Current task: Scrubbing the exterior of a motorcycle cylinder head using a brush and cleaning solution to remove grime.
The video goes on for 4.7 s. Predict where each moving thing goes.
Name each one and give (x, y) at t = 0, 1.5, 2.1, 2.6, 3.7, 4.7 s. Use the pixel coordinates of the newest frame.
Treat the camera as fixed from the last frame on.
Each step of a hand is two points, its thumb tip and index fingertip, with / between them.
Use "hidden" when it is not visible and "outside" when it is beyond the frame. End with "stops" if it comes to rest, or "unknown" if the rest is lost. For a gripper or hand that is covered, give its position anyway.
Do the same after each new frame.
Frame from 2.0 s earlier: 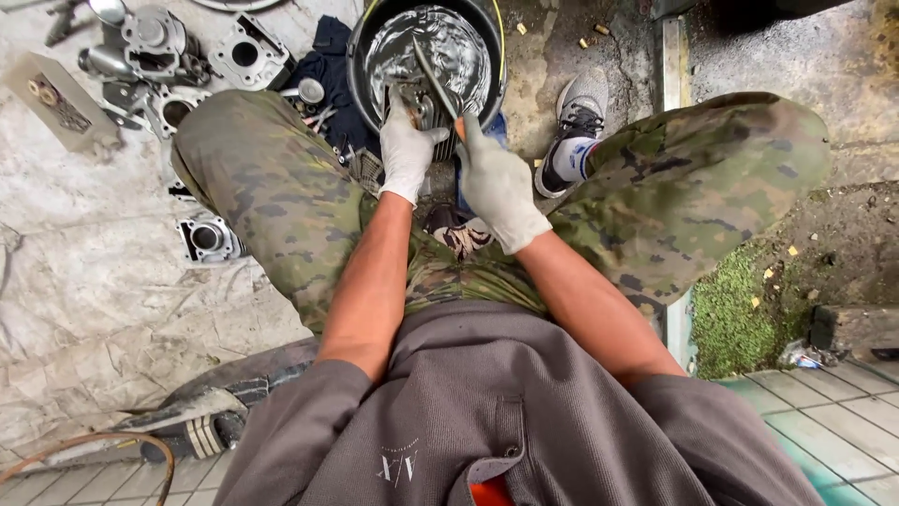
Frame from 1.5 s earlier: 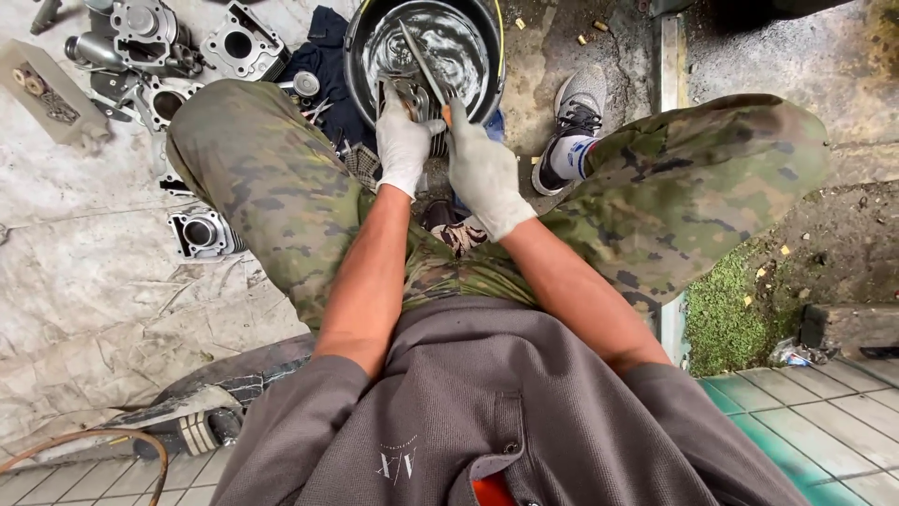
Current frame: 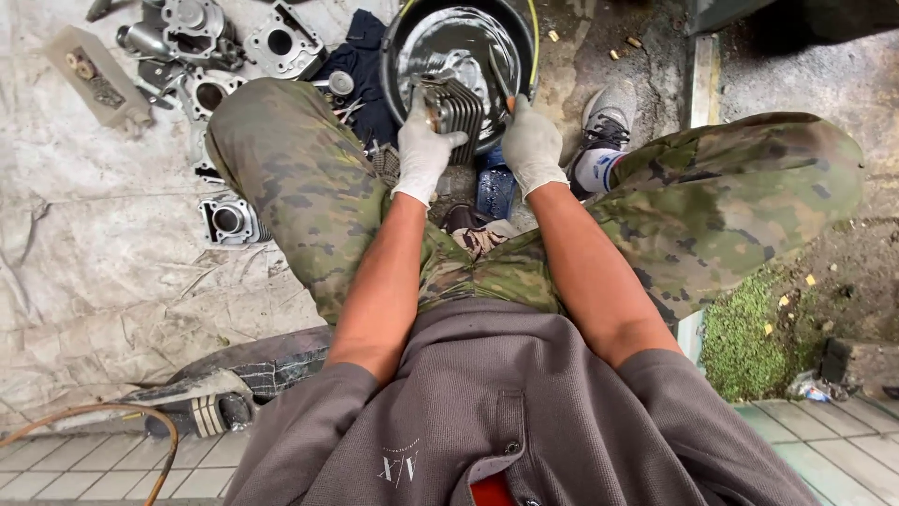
orange-handled wire brush: (503, 84) (484, 99) (466, 83) (465, 77) (477, 79) (527, 67)
left hand: (468, 137)/(415, 87) (471, 128)/(431, 92) (468, 130)/(424, 88) (472, 132)/(428, 93) (471, 130)/(427, 91) (462, 120)/(420, 89)
right hand: (519, 119)/(516, 105) (493, 149)/(502, 120) (480, 142)/(487, 107) (475, 131)/(482, 95) (484, 127)/(494, 95) (529, 108)/(539, 87)

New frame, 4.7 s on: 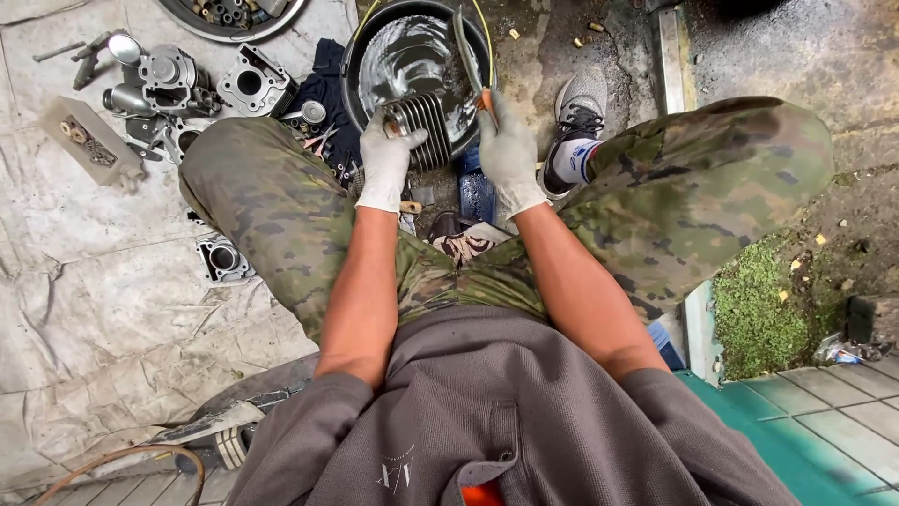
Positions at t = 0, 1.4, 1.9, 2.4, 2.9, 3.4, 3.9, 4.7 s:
finned metal cylinder head: (420, 129) (439, 141) (437, 155) (434, 150) (444, 136) (450, 133) (452, 139) (452, 140)
orange-handled wire brush: (475, 73) (458, 84) (449, 98) (458, 85) (453, 106) (456, 107) (466, 138) (468, 147)
left hand: (427, 132)/(384, 108) (446, 150)/(392, 111) (433, 131)/(405, 130) (425, 113)/(408, 122) (438, 105)/(416, 114) (444, 106)/(420, 113) stops
right hand: (483, 112)/(491, 90) (466, 104)/(469, 94) (452, 118)/(459, 110) (464, 130)/(473, 103) (468, 162)/(472, 124) (472, 157)/(476, 119) (482, 190)/(485, 151) (486, 206)/(493, 171)

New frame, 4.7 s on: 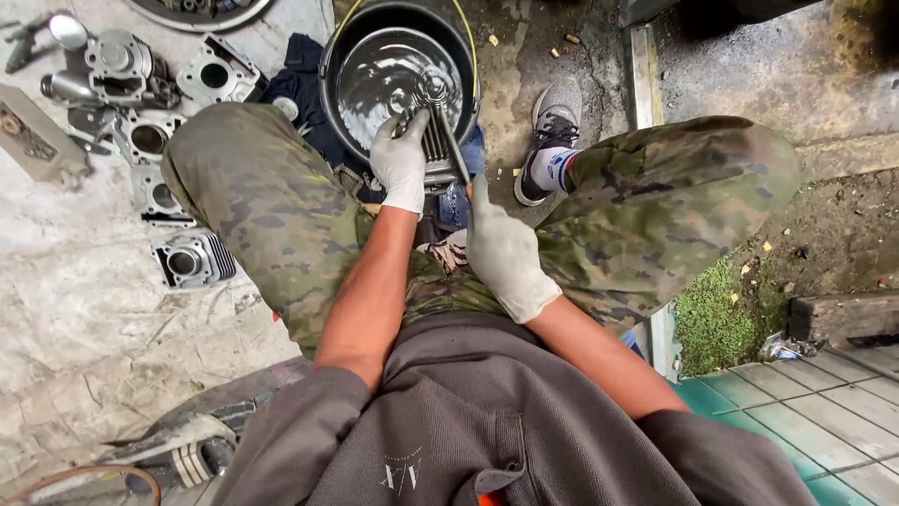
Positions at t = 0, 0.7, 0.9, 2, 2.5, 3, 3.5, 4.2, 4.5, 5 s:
finned metal cylinder head: (434, 145) (433, 143) (425, 142) (367, 74) (281, 10) (277, 26) (290, 38) (290, 55) (298, 52) (308, 41)
orange-handled wire brush: (455, 155) (476, 108) (485, 83) (481, 38) (477, 13) (465, 2) stops
left hand: (429, 113)/(401, 119) (435, 116)/(405, 117) (452, 139)/(391, 117) (374, 46)/(330, 33) outside outside/(241, 1) (303, 24)/(253, 20) (289, 40)/(245, 49) (306, 43)/(256, 45) (320, 54)/(266, 16)
right hand: (473, 214)/(481, 180) (487, 147)/(493, 119) (502, 118)/(507, 92) (514, 64)/(510, 33) (510, 51)/(513, 15) (519, 52)/outside (509, 50)/outside (513, 55)/(493, 6) (505, 58)/(490, 13) (519, 57)/(491, 5)

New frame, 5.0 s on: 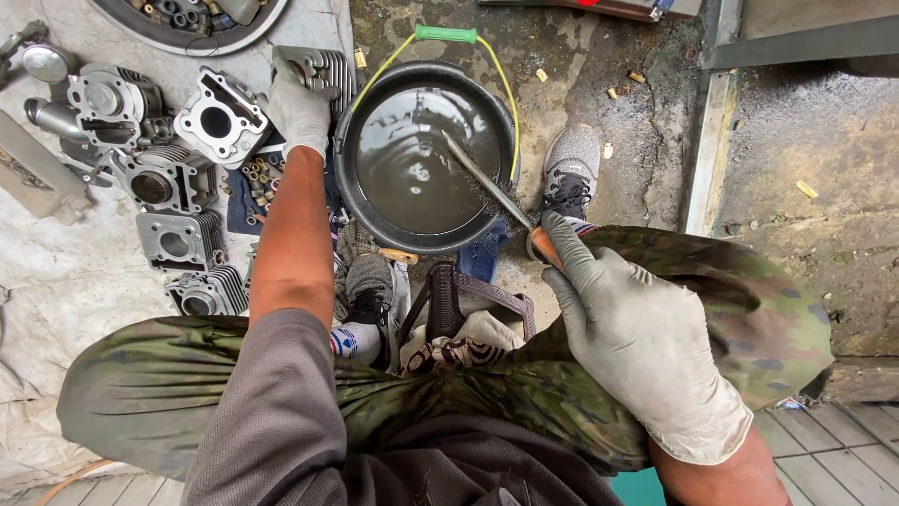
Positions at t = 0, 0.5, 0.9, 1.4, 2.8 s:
finned metal cylinder head: (320, 80) (321, 85) (321, 89) (301, 73) (328, 133)
orange-handled wire brush: (506, 201) (509, 200) (503, 201) (504, 204) (539, 133)
left hand: (334, 94)/(270, 50) (323, 89)/(261, 58) (307, 100)/(302, 107) (311, 103)/(291, 84) (341, 185)/(324, 184)
right hand: (570, 283)/(546, 222) (569, 285)/(550, 225) (563, 286)/(545, 224) (560, 287)/(550, 223) (558, 178)/(558, 154)

